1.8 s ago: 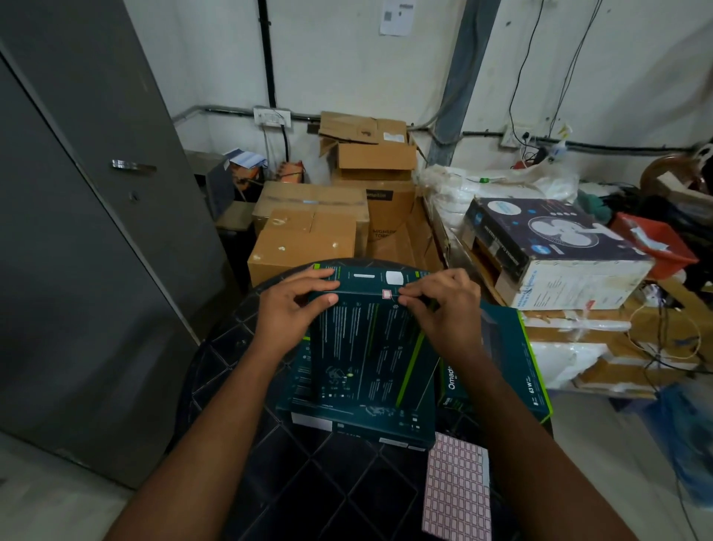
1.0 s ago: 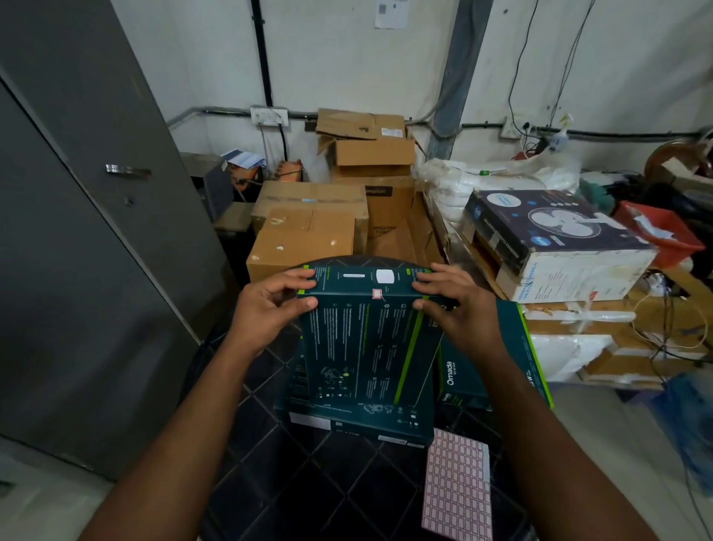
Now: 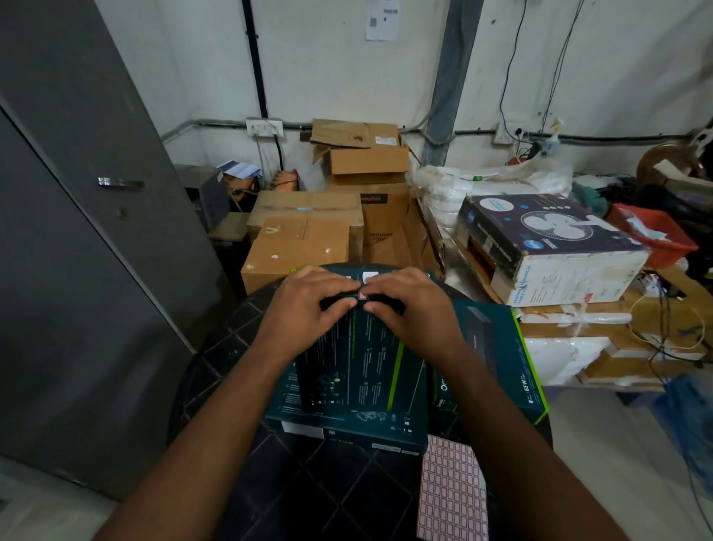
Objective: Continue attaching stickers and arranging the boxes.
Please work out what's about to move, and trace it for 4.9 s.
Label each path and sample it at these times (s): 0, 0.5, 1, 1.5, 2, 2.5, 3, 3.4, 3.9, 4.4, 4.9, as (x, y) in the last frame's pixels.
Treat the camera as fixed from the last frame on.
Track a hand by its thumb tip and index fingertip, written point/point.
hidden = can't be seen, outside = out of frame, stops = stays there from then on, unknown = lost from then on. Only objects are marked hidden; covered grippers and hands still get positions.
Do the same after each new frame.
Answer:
green Omada Wi-Fi box: (356, 340) (357, 344) (357, 344) (356, 347) (356, 345) (354, 342) (357, 339) (365, 341) (366, 312) (380, 348) (354, 373)
left hand: (353, 301)/(356, 283) (356, 299)/(356, 289) (357, 297)/(359, 291) (358, 301)/(359, 295) (356, 300)/(356, 290) (309, 307)/(306, 286) (308, 298)/(313, 277) (403, 326)/(404, 263) (331, 288)/(325, 254) (309, 329)/(290, 322) (364, 348)/(363, 363)
right hand: (369, 306)/(366, 291) (368, 310)/(371, 289) (377, 296)/(376, 299) (370, 304)/(371, 303) (385, 305)/(389, 315) (371, 310)/(368, 287) (420, 303)/(424, 285) (444, 295)/(444, 272) (410, 329)/(421, 269) (390, 359)/(395, 306) (359, 371)/(362, 351)

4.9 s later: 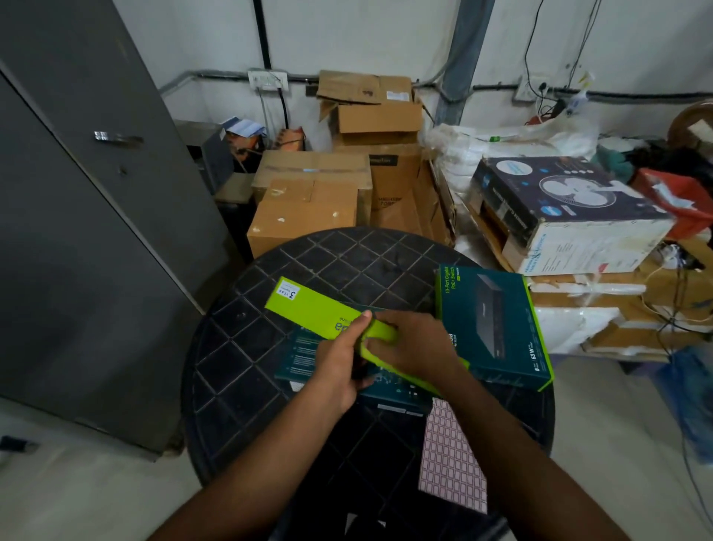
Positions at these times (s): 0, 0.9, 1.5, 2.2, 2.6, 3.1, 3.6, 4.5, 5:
green Omada Wi-Fi box: (362, 338) (378, 327) (498, 310) (504, 307) stops
green Omada Wi-Fi box: (354, 370) (354, 370) (354, 370) (354, 370) (354, 370) (360, 349) (358, 334) (360, 339) (357, 349)
left hand: (374, 314)/(372, 328) (316, 311)/(326, 314) (452, 304)/(466, 291) (472, 326)/(455, 295) (395, 365)/(391, 343) (302, 379)/(292, 354) (294, 357)/(285, 340) (321, 313)/(303, 268) (319, 317)/(320, 296)
right hand: (369, 337)/(371, 317) (436, 312)/(431, 301) (545, 323)/(543, 309) (541, 330)/(533, 312) (457, 363)/(441, 346) (409, 387)/(437, 365) (410, 347)/(430, 335) (410, 348)/(387, 295) (333, 317)/(330, 301)

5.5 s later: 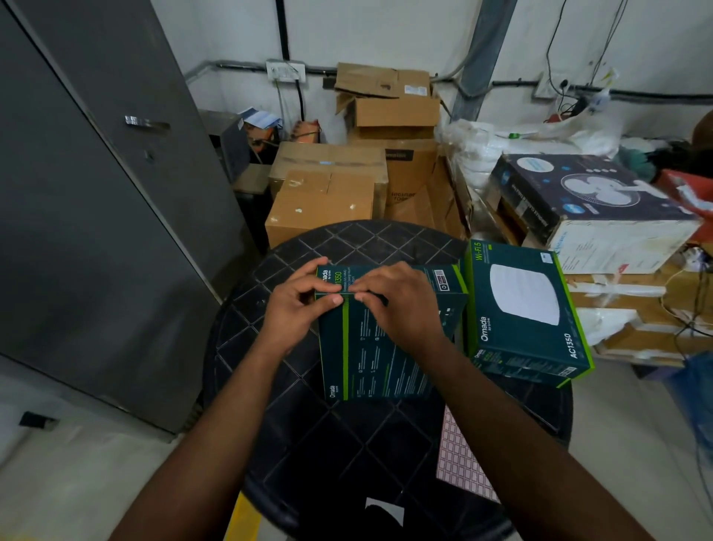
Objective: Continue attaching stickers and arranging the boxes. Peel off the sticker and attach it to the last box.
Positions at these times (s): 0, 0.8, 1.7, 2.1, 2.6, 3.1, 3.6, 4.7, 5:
red and white sticker sheet: (465, 453) (465, 453) (465, 453) (470, 441) (476, 448) (508, 329) (423, 323) (390, 308) (388, 307)
left hand: (339, 300)/(338, 288) (330, 303)/(334, 292) (373, 294)/(375, 270) (373, 308)/(370, 270) (375, 327)/(370, 275) (404, 298)/(390, 271) (378, 232)/(404, 263) (386, 276)/(394, 272) (385, 276)/(393, 274)
right hand: (356, 295)/(352, 288) (441, 297)/(445, 285) (480, 327)/(494, 300) (459, 439)/(496, 424) (476, 462)/(518, 455) (519, 337)/(533, 320) (441, 300)/(440, 281) (403, 279)/(404, 263) (404, 274)/(400, 262)

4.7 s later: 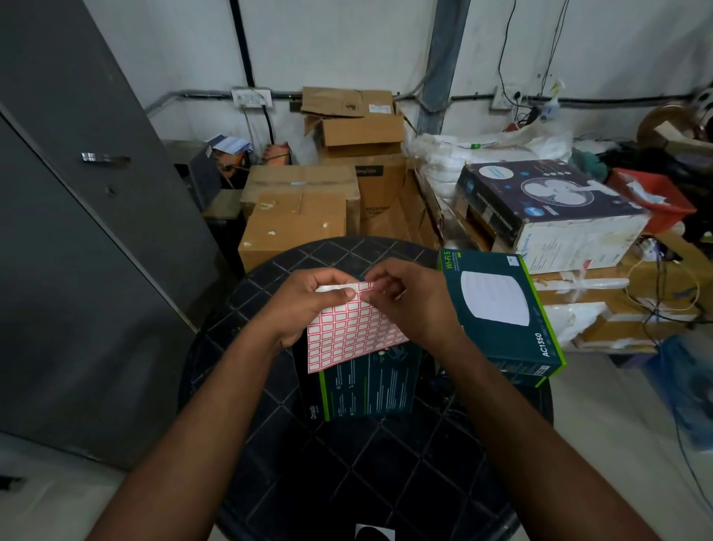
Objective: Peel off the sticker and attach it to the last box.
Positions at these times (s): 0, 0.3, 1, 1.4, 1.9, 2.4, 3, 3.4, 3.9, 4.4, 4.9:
green Omada Wi-Fi box: (359, 359) (359, 359) (359, 359) (359, 359) (357, 349) (359, 341) (361, 350) (358, 361) (353, 361) (352, 360) (354, 352)
red and white sticker sheet: (356, 327) (355, 326) (355, 333) (354, 325) (380, 359) (454, 443) (449, 455) stops
small red and white sticker: hidden hidden (355, 289) (366, 288) hidden hidden (409, 325) (387, 317) (361, 308) (362, 303) (357, 300)
left hand: (351, 296)/(358, 291) (350, 296)/(357, 293) (345, 295)/(357, 289) (346, 295)/(356, 289) (361, 300)/(366, 285) (370, 341)/(359, 287) (339, 320)/(351, 296) (335, 321)/(341, 312) (341, 322)/(348, 311) (354, 307)/(356, 301) (351, 300)/(354, 298)
right hand: (368, 296)/(367, 281) (368, 292)/(363, 280) (358, 291)/(361, 285) (376, 287)/(372, 288) (401, 335)/(401, 335) (483, 426)/(480, 437) (416, 327)/(417, 334) (373, 301)/(371, 309) (368, 308)/(370, 310) (371, 303)/(368, 307) (366, 298)/(363, 300)

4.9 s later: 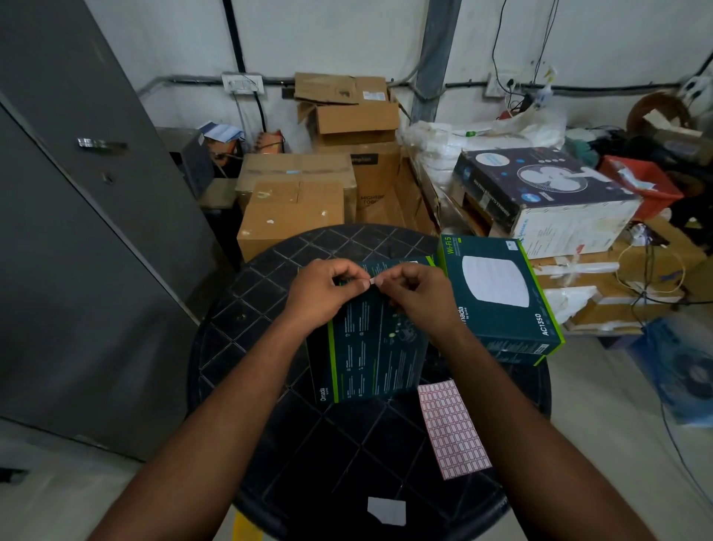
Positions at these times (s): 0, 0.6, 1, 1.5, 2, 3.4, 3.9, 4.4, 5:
small red and white sticker: (372, 281) (374, 278) (378, 281) (384, 286) (385, 293) (379, 293) (378, 290) stops
left hand: (366, 281)/(369, 279) (369, 278)/(370, 278) (370, 280)/(371, 281) (374, 279)/(374, 278) (367, 300)/(366, 282) (367, 292)/(376, 284) (363, 300)/(368, 279) (323, 308)/(317, 279) (326, 303)/(323, 290)
right hand: (380, 279)/(378, 281) (378, 277)/(378, 278) (383, 288)/(382, 279) (381, 282)/(380, 301) (389, 293)/(387, 306) (382, 292)/(383, 303) (377, 292)/(380, 283) (386, 291)/(383, 277) (341, 301)/(345, 298)

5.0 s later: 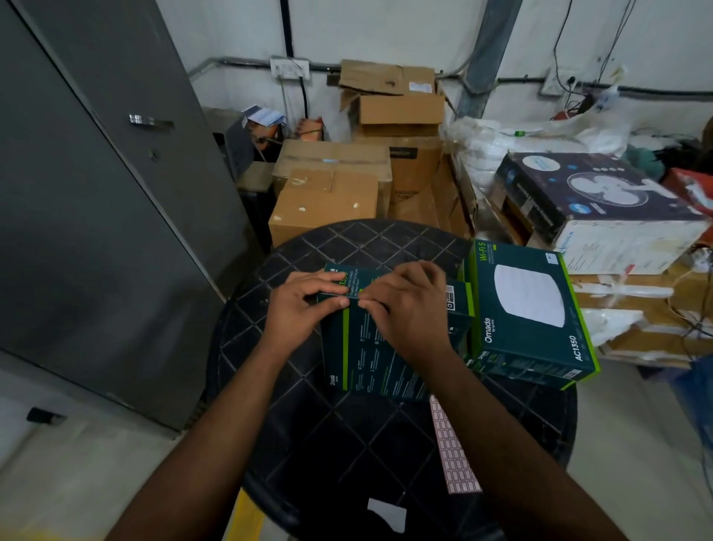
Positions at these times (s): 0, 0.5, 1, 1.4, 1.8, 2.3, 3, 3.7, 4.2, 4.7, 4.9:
green Omada Wi-Fi box: (387, 335) (387, 332) (392, 329) (395, 329) (395, 333) (366, 308) (370, 339) (371, 337) (405, 311) (379, 311) (369, 316)
left hand: (346, 301)/(345, 287) (349, 294)/(341, 280) (341, 286)/(339, 272) (356, 285)/(348, 275) (429, 324)/(434, 256) (346, 289)/(331, 246) (320, 339)/(345, 301) (401, 347)/(433, 313) (378, 313)/(404, 257) (336, 297)/(335, 261) (333, 301)/(329, 272)
right hand: (362, 301)/(366, 297) (419, 300)/(419, 288) (448, 294)/(450, 283) (461, 293)/(463, 289) (461, 312)/(475, 288) (431, 345)/(440, 289) (400, 340)/(395, 295) (438, 360)/(462, 307) (417, 299)/(420, 242) (403, 292)/(392, 252) (397, 303)/(380, 256)

